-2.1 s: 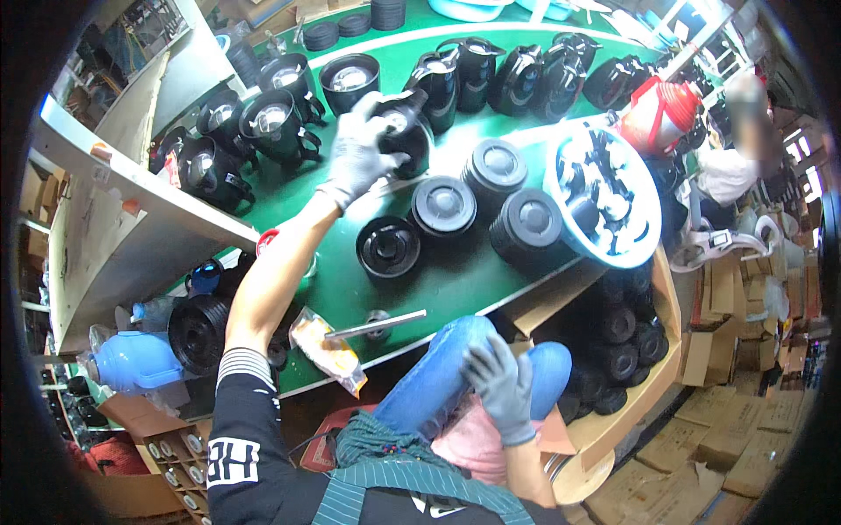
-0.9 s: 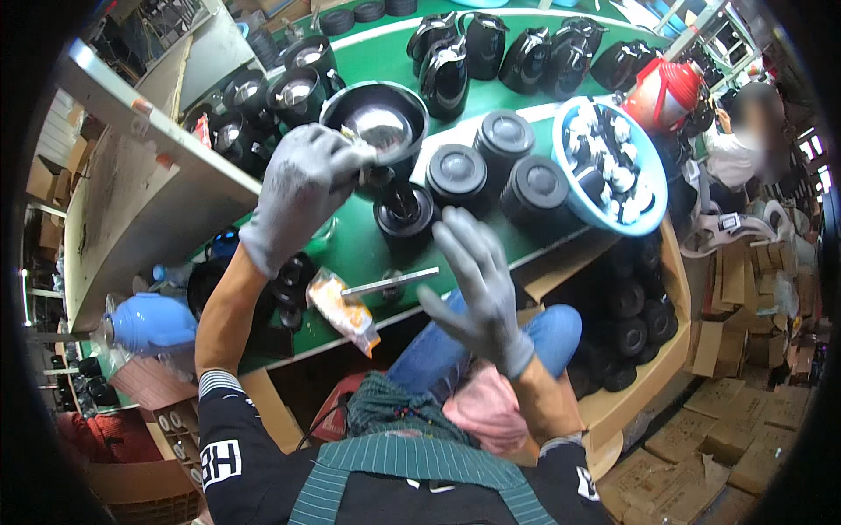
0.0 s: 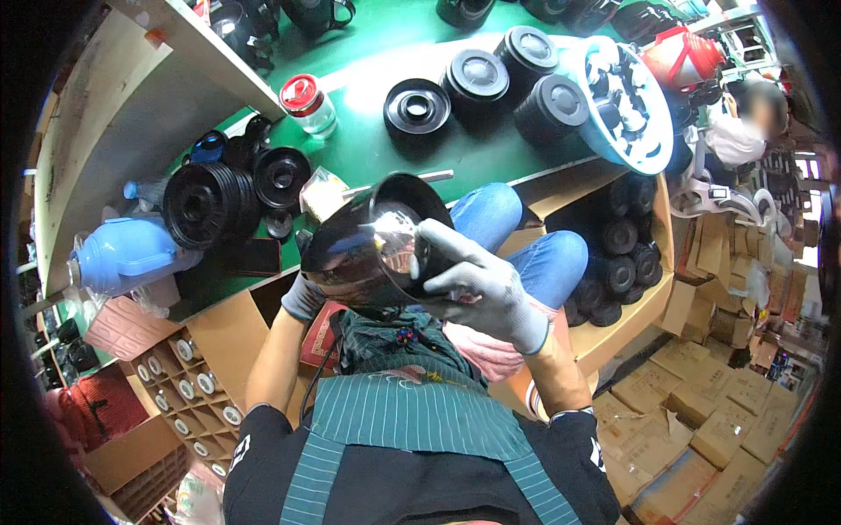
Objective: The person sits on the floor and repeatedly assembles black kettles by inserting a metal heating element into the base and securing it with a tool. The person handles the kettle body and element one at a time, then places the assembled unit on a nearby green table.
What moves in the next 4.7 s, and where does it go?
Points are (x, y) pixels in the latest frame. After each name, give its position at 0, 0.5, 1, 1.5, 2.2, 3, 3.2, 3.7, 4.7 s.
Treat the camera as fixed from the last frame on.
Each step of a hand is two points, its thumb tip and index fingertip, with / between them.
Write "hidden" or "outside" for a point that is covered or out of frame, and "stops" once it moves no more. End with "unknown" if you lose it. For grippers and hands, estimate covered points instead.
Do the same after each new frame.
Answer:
black kettle: (374, 245) (347, 224) (383, 225) (439, 253) (461, 264) (491, 275) (486, 277) (477, 318) (447, 261)
round black base cap: (417, 106) (424, 111) (441, 194) (509, 261) (535, 285) (556, 287) (564, 308) (535, 358) (529, 284)
left hand: (366, 280)/(369, 242) (346, 261)/(344, 229) (365, 265)/(367, 233) (399, 276)/(415, 247) (412, 263)/(427, 239) (428, 250)/(442, 219) (422, 236)/(431, 219) (458, 326)/(475, 314) (377, 205)/(414, 212)
right hand: (429, 310)/(432, 280) (452, 130)/(456, 137) (439, 257)/(458, 201) (504, 327)/(518, 284) (535, 339)/(543, 301) (581, 268)/(557, 229) (575, 328)/(577, 251) (511, 405)/(543, 326) (540, 315)/(558, 258)

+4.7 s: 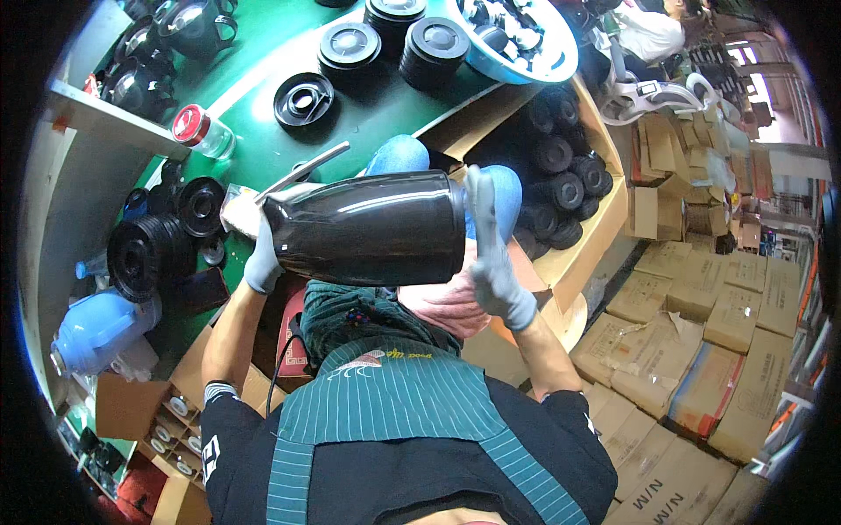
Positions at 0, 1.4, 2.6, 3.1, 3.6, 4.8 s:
black kettle: (368, 228) (408, 273) (401, 290) stops
round black base cap: (459, 223) (422, 246) (404, 268) stops
metal T-handle wrench: (304, 171) (302, 166) (423, 258) (431, 251) (415, 276) (384, 222)
left hand: (282, 199)/(322, 193) (299, 182)/(293, 151) (398, 203)/(396, 175) (515, 187)/(517, 227) (381, 119)/(385, 108) (385, 238)/(370, 221)
right hand: (461, 244)/(465, 183) (421, 282)/(432, 202) (500, 231)/(479, 262) (386, 363)/(398, 346) (482, 155)/(410, 143) (403, 218)/(405, 205)

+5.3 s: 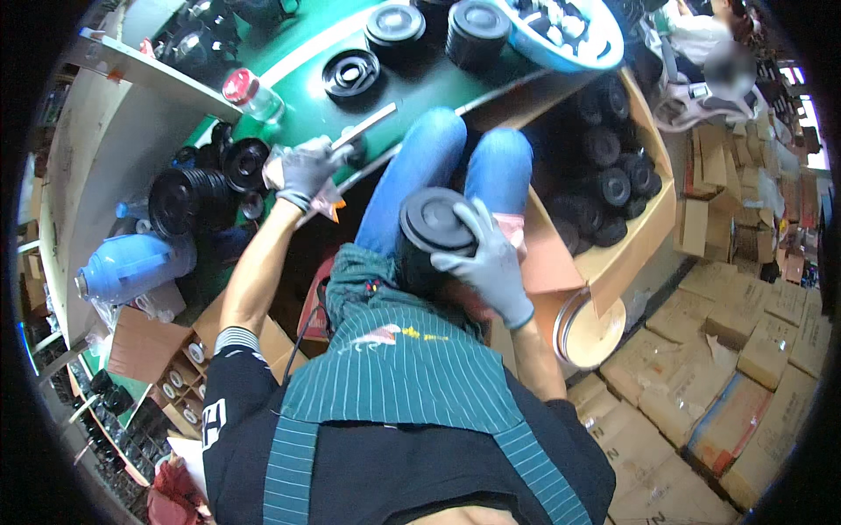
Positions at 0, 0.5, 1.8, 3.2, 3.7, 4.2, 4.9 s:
black kettle: (430, 249) (399, 123) outside stops
black kettle: hidden outside outside (314, 154) (279, 194) (278, 213) (317, 152)
round black base cap: (439, 219) (474, 94) hidden hidden hidden hidden hidden
round black base cap: (351, 74) (351, 74) (351, 74) (351, 74) (351, 74) (332, 42) (366, 66)
small black plastic stick: hidden hidden hidden (356, 72) (356, 72) (351, 52) (307, 29)
left hand: (348, 155)/(327, 156) (380, 182)/(351, 147) outside (323, 238)/(322, 195) (307, 203)/(318, 185) (310, 215)/(322, 203) (335, 196)/(354, 185)
right hand: (434, 266)/(460, 210) (481, 122)/(462, 113) (424, 158)/(390, 167) (390, 224)/(381, 196) (372, 67)/(361, 67) (353, 32)/(368, 46) (374, 110)/(395, 65)

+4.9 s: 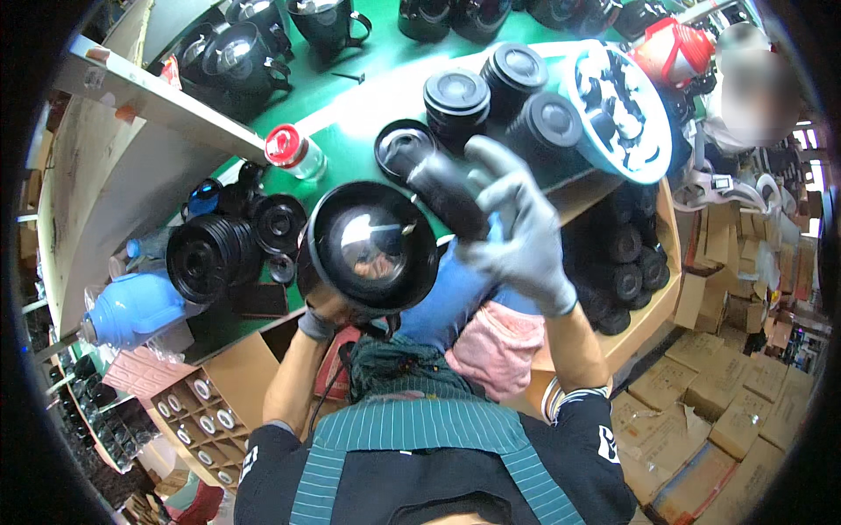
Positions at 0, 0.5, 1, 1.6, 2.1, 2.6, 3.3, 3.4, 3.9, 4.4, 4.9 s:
black kettle: (365, 252) (423, 291) (437, 295) (452, 312) (466, 307) (452, 292) (449, 310) (435, 297) (462, 317) (510, 319) (489, 343)
round black base cap: (448, 197) (508, 316) (526, 326) (544, 349) (568, 344) (544, 317) (536, 333) (523, 323) (544, 342) (576, 296) (512, 330)
metal T-handle wrench: (404, 219) (404, 219) (404, 219) (404, 219) (404, 219) (404, 219) (404, 219) (404, 219) (404, 219) (404, 219) (391, 208)
left hand: (372, 282)/(389, 269) (390, 297)/(412, 286) (397, 292)/(421, 283) (424, 312)/(449, 305) (381, 265)/(430, 278) (381, 255)/(420, 242) (407, 297)/(426, 266) (367, 250)/(411, 252) (376, 251)/(416, 265) (455, 328)/(468, 299) (383, 225)/(375, 193)
right hand: (450, 251)/(482, 205) (490, 391)/(525, 344) (500, 397)/(541, 348) (511, 398)/(553, 312) (552, 389)/(570, 296) (559, 350)/(538, 296) (542, 304)/(507, 284) (546, 381)/(566, 288) (566, 387)/(580, 298) (574, 302)/(566, 267) (549, 328)/(527, 268)

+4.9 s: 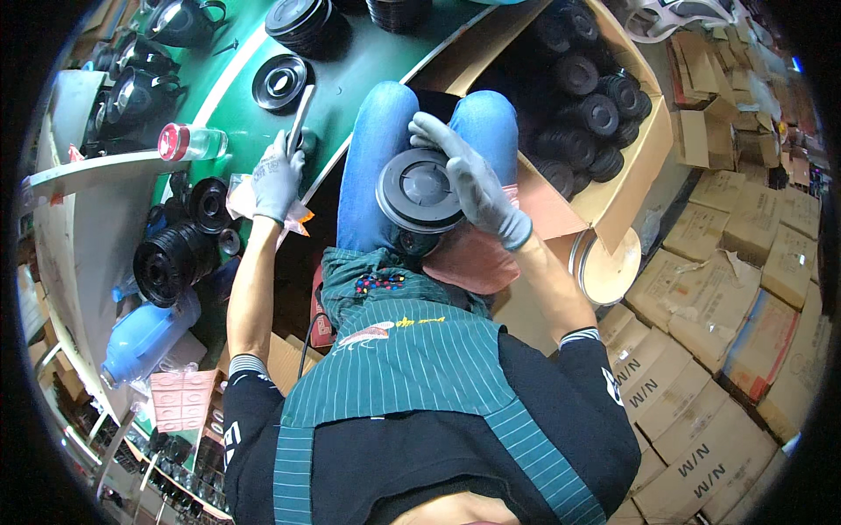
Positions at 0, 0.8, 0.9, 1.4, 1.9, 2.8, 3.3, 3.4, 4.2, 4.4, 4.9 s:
black kettle: (420, 219) hidden hidden hidden (410, 240) (410, 240) (410, 240) (410, 240) (317, 111) (206, 10) outside
round black base cap: (423, 190) (410, 213) (408, 217) (408, 217) (408, 217) (408, 217) (408, 217) (408, 217) (367, 43) hidden hidden
metal T-handle wrench: (296, 136) (413, 132) (410, 130) (423, 145) (416, 171) (432, 212) (362, 132) (334, 124) (305, 121) stops
left hand: (302, 155)/(284, 132) (476, 222)/(458, 137) (498, 229)/(479, 142) (493, 242)/(477, 158) (410, 99)/(428, 83) (491, 130)/(476, 135) (311, 104)/(331, 123) (303, 117)/(319, 138) (296, 179)/(260, 146) (222, 53)/(188, 49) outside
right hand: (455, 168)/(421, 119) (392, 118)/(368, 111) (386, 139)/(366, 124) (385, 143)/(366, 135) (460, 234)/(445, 241) (418, 329)/(458, 305) (444, 245)/(491, 155) (437, 257)/(464, 171) (415, 59)/(374, 69) (400, 71)/(365, 80) (441, 147)/(400, 160)

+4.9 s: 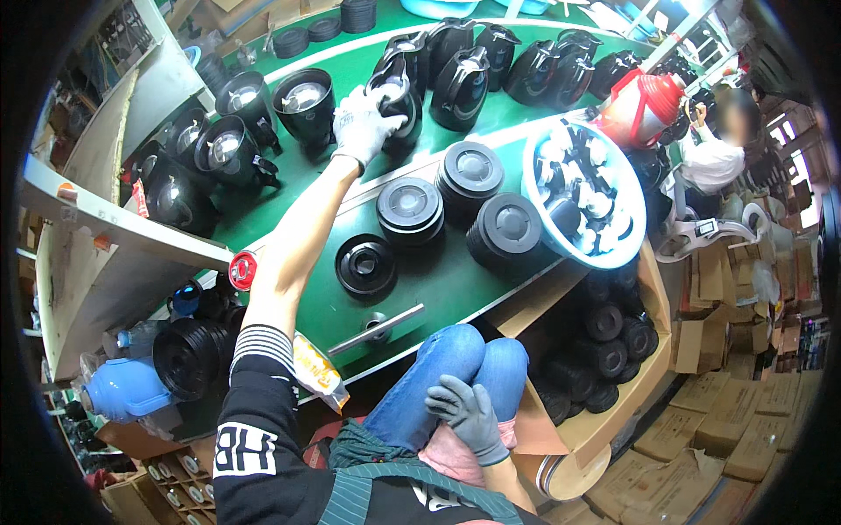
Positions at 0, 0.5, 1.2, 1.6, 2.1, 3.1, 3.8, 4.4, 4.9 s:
black kettle: (306, 108) (303, 113) (351, 344) (364, 374) (317, 359) (367, 401) (399, 424) (396, 416) (418, 468)
round black base cap: (365, 264) (365, 264) (365, 264) (365, 264) (363, 262) (428, 397) (479, 408) (477, 410) (496, 452)
left hand: (401, 122)/(384, 95) (302, 132)/(300, 113) (336, 389)/(346, 382) (316, 380)/(318, 355) (314, 389)/(315, 360) (337, 401)/(350, 371) (343, 394)/(339, 363) (331, 389)/(348, 365) (347, 422)/(370, 400)
right hand: (479, 384)/(440, 380) (471, 379)/(437, 376) (378, 384)/(379, 370) (408, 446)/(424, 432) (376, 286)/(393, 280) (426, 465)/(444, 424) (472, 474)/(501, 369) (482, 502)/(506, 420) (501, 498)/(518, 417)

